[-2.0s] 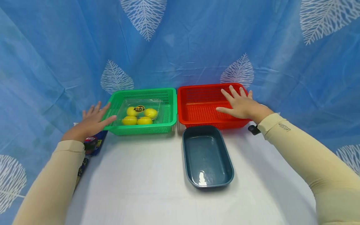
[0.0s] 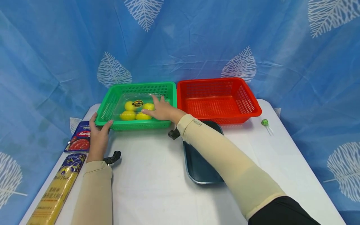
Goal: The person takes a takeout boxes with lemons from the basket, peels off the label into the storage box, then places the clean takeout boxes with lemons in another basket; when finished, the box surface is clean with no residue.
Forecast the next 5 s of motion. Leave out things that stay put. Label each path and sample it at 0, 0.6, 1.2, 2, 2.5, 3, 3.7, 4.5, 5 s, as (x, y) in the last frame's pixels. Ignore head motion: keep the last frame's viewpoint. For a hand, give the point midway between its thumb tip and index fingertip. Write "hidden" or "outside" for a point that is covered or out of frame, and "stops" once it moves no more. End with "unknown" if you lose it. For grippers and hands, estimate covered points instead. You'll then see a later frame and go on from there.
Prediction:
clear plastic takeout box of lemons: (137, 109) (137, 108) (137, 108) (135, 100) (135, 97) (134, 106) (135, 127) (140, 150) (143, 150)
round black and gold label sticker: (138, 103) (138, 103) (137, 103) (136, 94) (136, 90) (135, 98) (135, 119) (140, 144) (142, 145)
right hand: (147, 101) (153, 101) (152, 102) (154, 93) (156, 91) (158, 98) (161, 118) (166, 141) (166, 144)

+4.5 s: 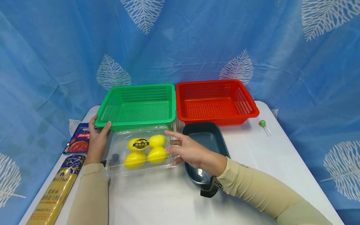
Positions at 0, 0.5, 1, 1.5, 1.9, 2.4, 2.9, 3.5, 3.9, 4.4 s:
left hand: (102, 118) (102, 118) (103, 118) (99, 120) (111, 133) (125, 145) stops
right hand: (166, 141) (166, 144) (166, 145) (166, 147) (165, 146) (165, 147) (165, 146) (165, 142) (161, 137) (147, 141)

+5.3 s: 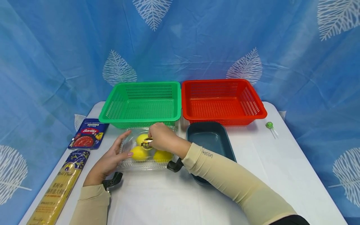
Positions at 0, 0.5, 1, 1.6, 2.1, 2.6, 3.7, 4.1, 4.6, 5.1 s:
round black and gold label sticker: (147, 144) (146, 145) (146, 152) (162, 144) (199, 139) (208, 154) stops
right hand: (151, 144) (150, 143) (149, 147) (167, 141) (204, 136) (212, 149) (227, 124) (249, 116) (254, 116) (251, 114)

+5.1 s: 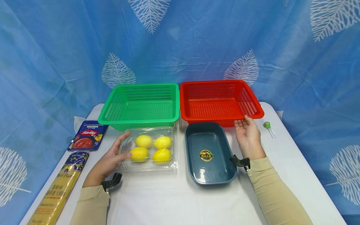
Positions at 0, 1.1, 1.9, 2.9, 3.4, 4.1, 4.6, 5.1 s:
clear plastic takeout box of lemons: (147, 148) (150, 148) (145, 149) (177, 104) (201, 96) (213, 102) stops
left hand: (131, 143) (132, 143) (124, 140) (154, 93) (181, 85) (198, 89) (199, 90) (200, 94)

